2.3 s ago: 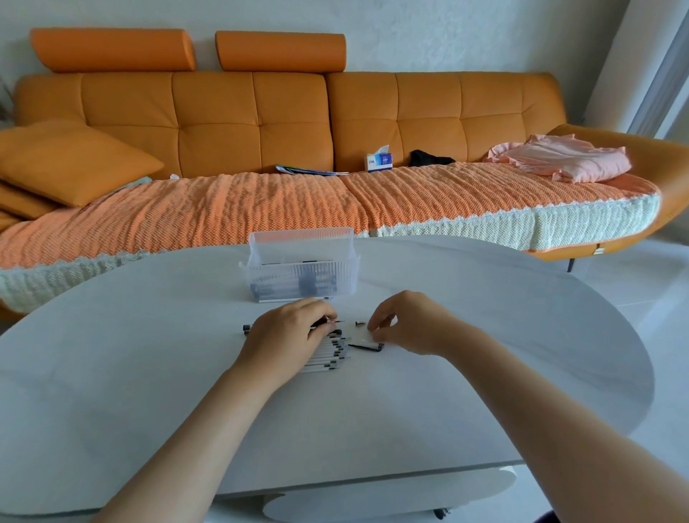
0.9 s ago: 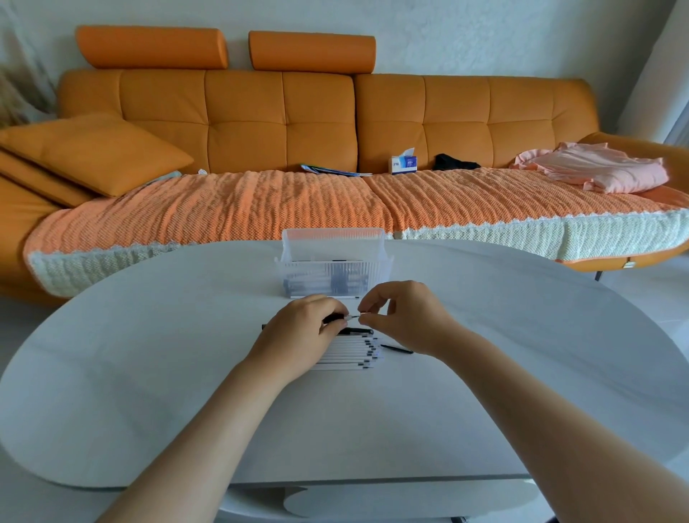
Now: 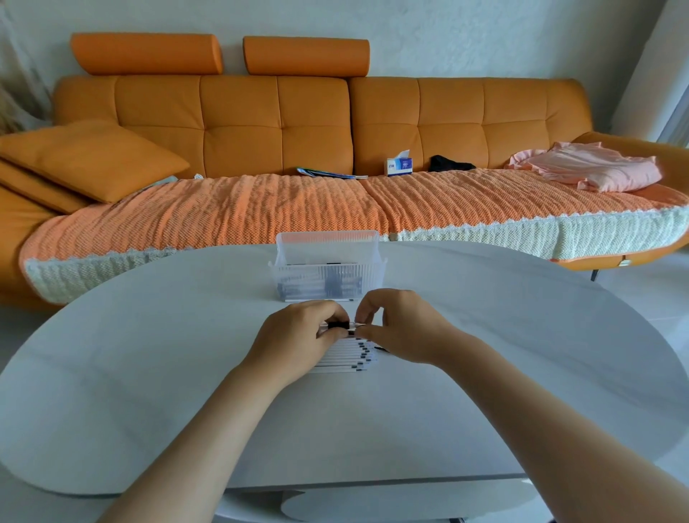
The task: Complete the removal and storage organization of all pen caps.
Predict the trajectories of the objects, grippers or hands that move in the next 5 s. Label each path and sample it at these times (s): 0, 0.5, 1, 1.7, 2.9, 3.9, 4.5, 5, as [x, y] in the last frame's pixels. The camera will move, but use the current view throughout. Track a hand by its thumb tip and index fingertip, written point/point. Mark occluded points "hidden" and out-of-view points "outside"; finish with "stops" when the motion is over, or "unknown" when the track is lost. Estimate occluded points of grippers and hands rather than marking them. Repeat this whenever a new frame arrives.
clear pen with black grip: [335, 325] [342, 324] [351, 323] [352, 319] [350, 325] [323, 261] stops
clear pen cap with black clip: [381, 348] [381, 348] [381, 348] [381, 348] [377, 321] [349, 263] hidden hidden
silver pen tip cone: [355, 326] [362, 325] [373, 324] [376, 318] hidden hidden hidden hidden
left hand: [344, 328]/[345, 324] [352, 329]/[353, 323] [361, 330]/[364, 325] [356, 322]/[363, 318] [349, 323]/[357, 324] [291, 278]/[282, 249] [307, 289]/[298, 252] [303, 287]/[300, 255]
right hand: [356, 329]/[358, 324] [365, 315]/[367, 332] [371, 322]/[373, 326] [387, 336]/[388, 331] [370, 320]/[368, 326] [354, 259]/[341, 259] [331, 257]/[324, 261] [328, 256]/[319, 256]

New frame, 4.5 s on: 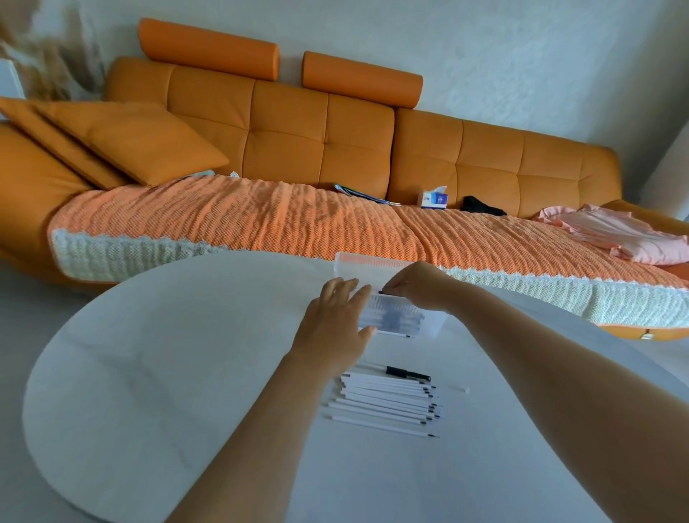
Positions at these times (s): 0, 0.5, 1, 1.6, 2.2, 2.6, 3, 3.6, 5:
clear pen with black grip: [389, 371] [389, 371] [389, 371] [389, 371] [389, 371] [389, 371] [389, 371] [389, 371] [392, 357]
clear pen cap with black clip: [417, 376] [417, 376] [417, 376] [417, 376] [417, 376] [417, 376] [417, 376] [417, 376] [427, 367]
white pen refill: hidden hidden hidden [396, 392] [400, 370] [399, 369] [398, 370] [403, 419] [374, 412]
tiny clear refill cap: [463, 389] [463, 389] hidden hidden [432, 377] [429, 376] [424, 377] hidden hidden
left hand: [376, 319]/[370, 278] [376, 317]/[375, 282] [415, 395]/[407, 391] [419, 402]/[414, 402] [407, 372]/[404, 378] [405, 370]/[401, 375] [406, 373]/[405, 381] [416, 426]/[415, 420] [419, 365]/[411, 367]
right hand: [395, 287]/[384, 290] [403, 288]/[391, 286] [467, 370]/[445, 371] [464, 379]/[456, 381] [440, 375]/[432, 381] [437, 372]/[431, 379] [427, 375]/[432, 395] [432, 362]/[423, 367] [431, 367]/[432, 381]

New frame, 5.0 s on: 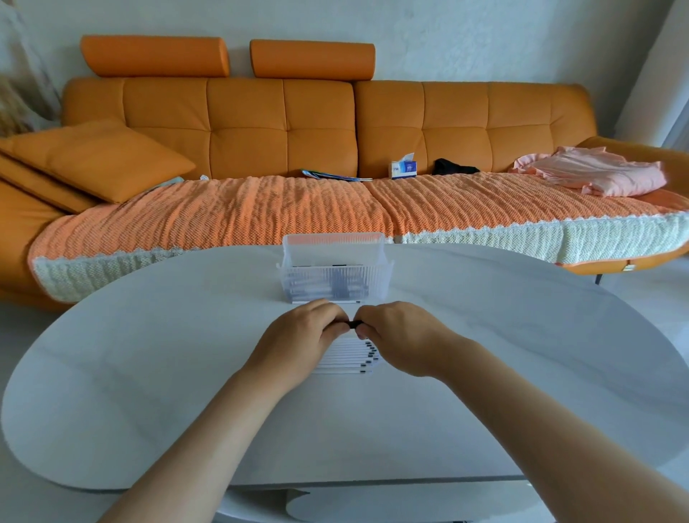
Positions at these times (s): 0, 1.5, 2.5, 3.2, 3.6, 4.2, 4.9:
clear pen with black grip: [349, 324] [363, 325] [339, 330] [325, 326] [279, 316] [327, 316] [322, 328]
clear pen cap with black clip: [360, 324] [396, 344] stops
silver pen tip cone: hidden [374, 326] [360, 330] [359, 322] hidden hidden [395, 331]
white pen refill: hidden hidden hidden [345, 324] [335, 315] [357, 319] [339, 335]
left hand: [348, 322]/[344, 326] [355, 324]/[355, 325] [346, 332]/[338, 325] [335, 326]/[329, 325] [285, 314]/[280, 314] [334, 320]/[333, 317] [331, 326]/[335, 323]
right hand: [363, 323]/[366, 336] [380, 322]/[382, 333] [357, 331]/[360, 326] [351, 326]/[353, 323] [381, 312]/[381, 316] [385, 317]/[382, 310] [383, 314]/[382, 308]

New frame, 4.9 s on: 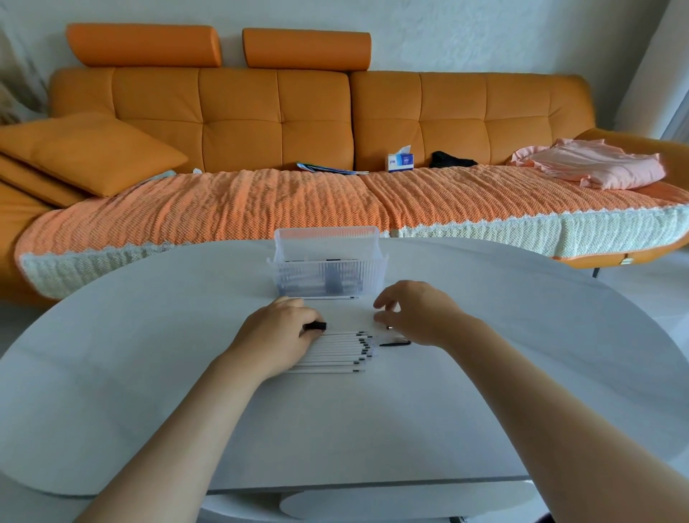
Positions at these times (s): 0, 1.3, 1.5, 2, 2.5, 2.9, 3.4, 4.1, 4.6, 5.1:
clear pen with black grip: [312, 326] [304, 304] [311, 303] [303, 299] [304, 309] [317, 314] [318, 312] [333, 308] [323, 311] [323, 312]
white pen refill: [322, 298] [330, 301] [336, 303] [347, 293] [344, 302] [336, 311] [336, 310] [339, 310] stops
left hand: [322, 323]/[326, 320] [307, 301]/[312, 297] [318, 300]/[318, 298] [309, 296]/[317, 288] [315, 306]/[324, 298] [331, 312]/[331, 304] [338, 310]/[337, 311] [346, 304]/[345, 312] [340, 310]/[337, 312] [334, 310]/[336, 310]
right hand: [376, 310]/[375, 303] [358, 294]/[353, 297] [368, 294]/[357, 298] [387, 286]/[376, 292] [375, 294]/[366, 296] [346, 313]/[332, 288] [344, 309]/[343, 312] [359, 304]/[355, 310] [373, 316]/[373, 317] [384, 310]/[372, 314]

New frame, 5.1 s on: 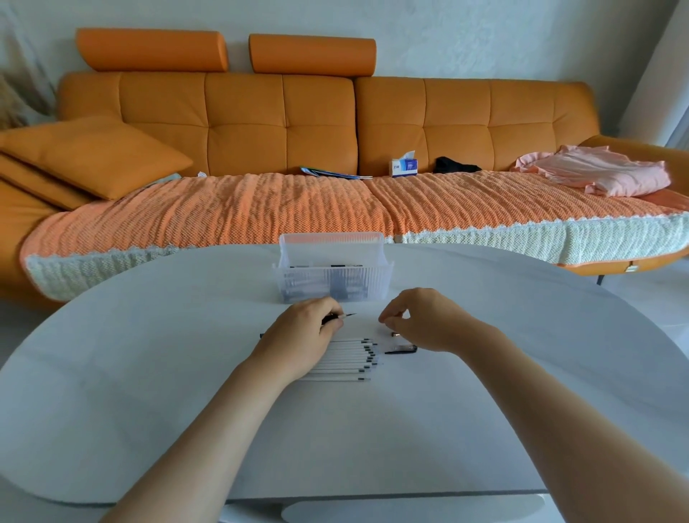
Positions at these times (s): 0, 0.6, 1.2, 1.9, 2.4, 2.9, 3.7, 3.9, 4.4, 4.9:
clear pen with black grip: [328, 318] [339, 320] [343, 324] [342, 322] [347, 321] [355, 320] [361, 326] [363, 327] [357, 322] [332, 273]
clear pen cap with black clip: [401, 350] [401, 350] [401, 350] [401, 350] [401, 350] [401, 350] [406, 328] [397, 327] [371, 323] [354, 277]
silver pen tip cone: [395, 334] [377, 318] [363, 322] [363, 321] [365, 321] [374, 321] [380, 328] hidden hidden hidden
left hand: [340, 317]/[342, 317] [348, 318]/[352, 322] [356, 325]/[358, 319] [355, 324]/[357, 325] [359, 326]/[363, 325] [367, 324]/[370, 323] [373, 328]/[375, 328] [376, 326]/[379, 327] [362, 321]/[364, 321] [313, 291]/[310, 266]
right hand: [390, 317]/[378, 321] [379, 320]/[379, 316] [367, 323]/[368, 319] [356, 323]/[360, 323] [367, 317]/[373, 333] [377, 317]/[376, 329] [396, 331]/[396, 323] [385, 330]/[383, 324] [371, 323]/[372, 336] [361, 276]/[346, 272]

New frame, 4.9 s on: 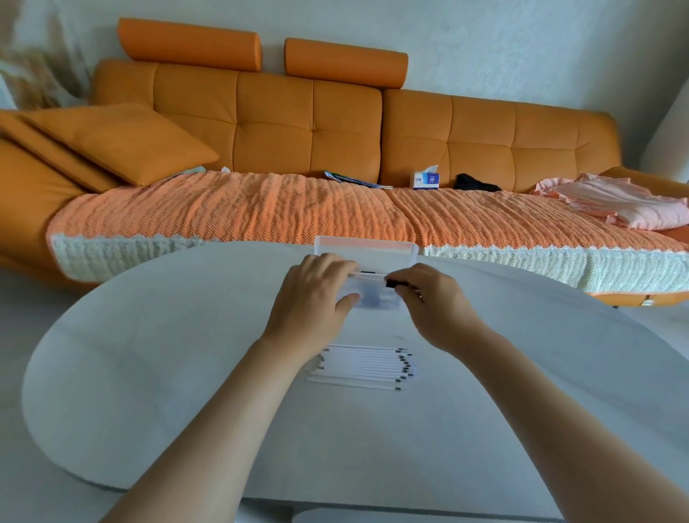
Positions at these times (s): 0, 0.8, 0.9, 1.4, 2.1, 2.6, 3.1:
clear pen cap with black clip: [398, 285] [391, 277] [391, 277] stops
left hand: [355, 295]/[352, 270] [358, 300]/[354, 265] [364, 301]/[364, 276] [381, 335]/[379, 337] [383, 332]/[385, 337] [376, 329]/[377, 333] [375, 323]/[372, 330]
right hand: [402, 284]/[387, 278] [382, 263]/[368, 264] [395, 266]/[378, 267] [407, 331]/[403, 332] [410, 338]/[409, 342] [405, 334]/[403, 339] [405, 333]/[401, 340]

